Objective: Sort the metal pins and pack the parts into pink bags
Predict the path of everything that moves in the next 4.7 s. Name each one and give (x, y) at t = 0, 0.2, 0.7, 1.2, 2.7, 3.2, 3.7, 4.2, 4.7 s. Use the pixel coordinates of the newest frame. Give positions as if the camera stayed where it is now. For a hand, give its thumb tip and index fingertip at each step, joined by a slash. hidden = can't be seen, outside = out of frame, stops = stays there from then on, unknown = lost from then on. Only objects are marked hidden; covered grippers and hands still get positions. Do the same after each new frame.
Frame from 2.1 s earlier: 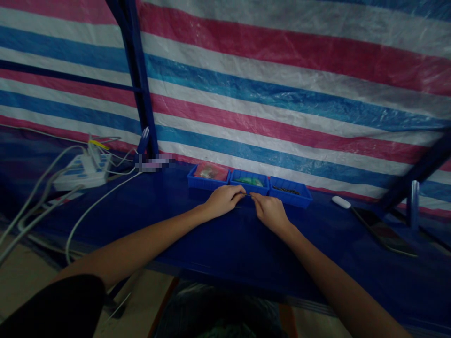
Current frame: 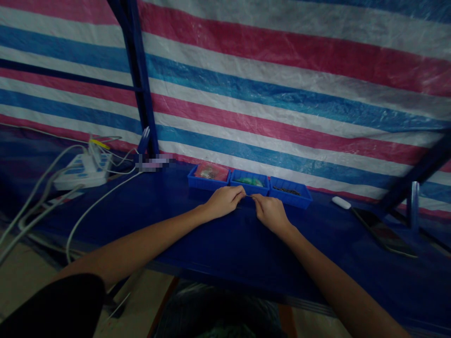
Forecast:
left hand: (243, 194)/(244, 200) (245, 195)/(246, 195) (245, 195)/(245, 198) (245, 196)/(247, 193) (245, 196)/(248, 194) (245, 196)/(243, 203) (245, 196)/(246, 197) (246, 196)/(239, 208) (247, 191)/(240, 206)
right hand: (255, 200)/(251, 197) (255, 200)/(250, 197) (255, 199)/(251, 198) (256, 199)/(251, 197) (256, 199)/(254, 201) (255, 202)/(253, 203) (257, 200)/(254, 201) (255, 201)/(250, 199) (254, 197)/(250, 185)

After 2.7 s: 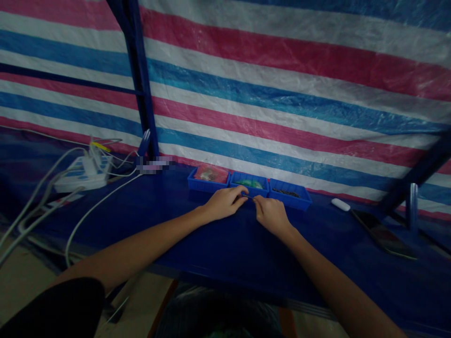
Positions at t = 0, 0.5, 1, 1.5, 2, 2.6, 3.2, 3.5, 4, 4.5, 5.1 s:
thin metal pin: (250, 198) (249, 200) (250, 197) (248, 198) (248, 197) (248, 197) (247, 199) (245, 200) (243, 203) (242, 203) (249, 197)
left hand: (245, 198)/(248, 196) (245, 198)/(242, 205) (245, 198)/(246, 199) (246, 198)/(238, 210) (247, 193)/(240, 209) (246, 193)/(238, 205) (246, 196)/(235, 206) (245, 199)/(232, 204) (243, 204)/(231, 207) (243, 204)/(232, 207) (245, 195)/(243, 202)
right hand: (256, 201)/(254, 204) (255, 204)/(253, 205) (256, 202)/(254, 204) (255, 203)/(250, 201) (254, 199)/(250, 188) (256, 199)/(249, 189) (254, 201)/(247, 194) (253, 204)/(245, 194) (252, 206)/(241, 198) (252, 208)/(241, 200) (254, 200)/(247, 191)

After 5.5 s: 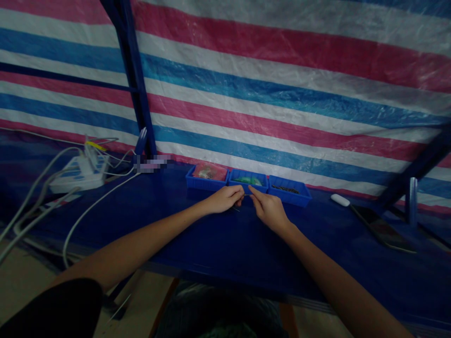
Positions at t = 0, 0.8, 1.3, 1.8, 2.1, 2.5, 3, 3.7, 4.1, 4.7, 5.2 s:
thin metal pin: (247, 194) (248, 195) (249, 195) (289, 177) hidden hidden hidden hidden hidden hidden hidden
thin metal pin: (236, 209) (236, 209) (236, 209) (236, 209) (236, 208) (243, 198) (246, 196) stops
left hand: (244, 192)/(242, 201) (244, 194)/(243, 201) (246, 195)/(244, 202) (236, 205)/(239, 203) (237, 207)/(237, 210) (242, 199)/(242, 201) (245, 198)/(244, 200) (245, 194)/(247, 195) (244, 196)/(246, 203) stops
right hand: (252, 198)/(247, 187) (253, 196)/(246, 191) (253, 198)/(245, 192) (292, 180)/(293, 171) (284, 183)/(284, 177) (249, 202)/(245, 189) (251, 201)/(244, 194) (255, 199)/(247, 194) (255, 197)/(247, 192) stops

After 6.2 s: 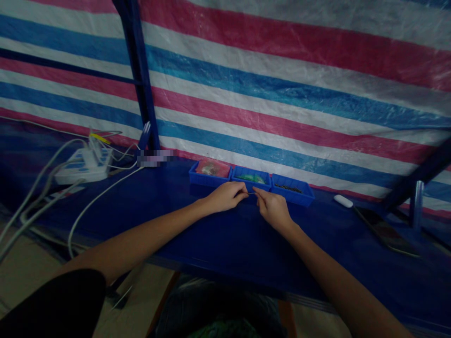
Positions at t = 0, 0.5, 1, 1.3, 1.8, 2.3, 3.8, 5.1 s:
thin metal pin: (251, 193) (251, 194) (248, 194) (248, 195) (250, 194) (250, 196) (245, 201) (250, 196)
right hand: (258, 196)/(251, 188) (257, 194)/(252, 190) (255, 196)/(251, 193) (254, 197)/(251, 195) (256, 197)/(254, 196) (254, 199)/(251, 198) (247, 205)/(243, 200) (253, 199)/(252, 199)

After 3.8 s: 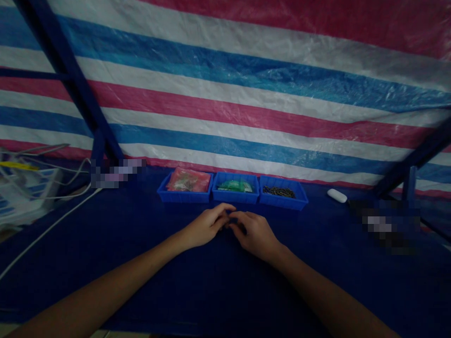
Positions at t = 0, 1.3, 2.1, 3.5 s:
thin metal pin: (230, 220) (235, 213) (236, 214) (237, 210)
right hand: (233, 225)/(227, 219) (239, 217)/(238, 216) (240, 217)/(239, 218) (242, 212)/(240, 215)

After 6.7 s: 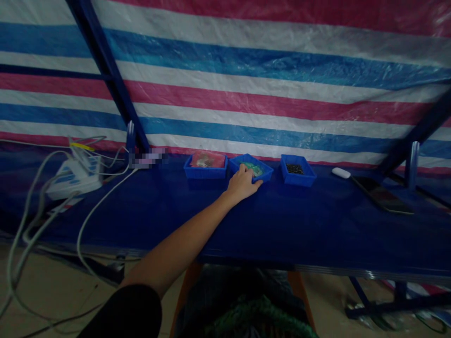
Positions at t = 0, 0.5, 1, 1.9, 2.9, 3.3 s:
blue tray for green packets: (252, 169) (252, 170) (252, 168) (260, 163) (258, 165) (245, 157)
blue tray for metal pins: (297, 171) (297, 171) (297, 172) (298, 172) (300, 180) (295, 175)
bunch of small green packets: (252, 169) (252, 169) (251, 166) (260, 176) (262, 185) (251, 189)
pile of dark metal pins: (295, 169) (295, 169) (295, 169) (298, 173) (298, 189) (292, 189)
left hand: (261, 182)/(253, 179) (262, 182)/(251, 179) (253, 180)/(248, 173) (257, 176)/(252, 157) (250, 187)/(249, 159) (238, 171)/(233, 150)

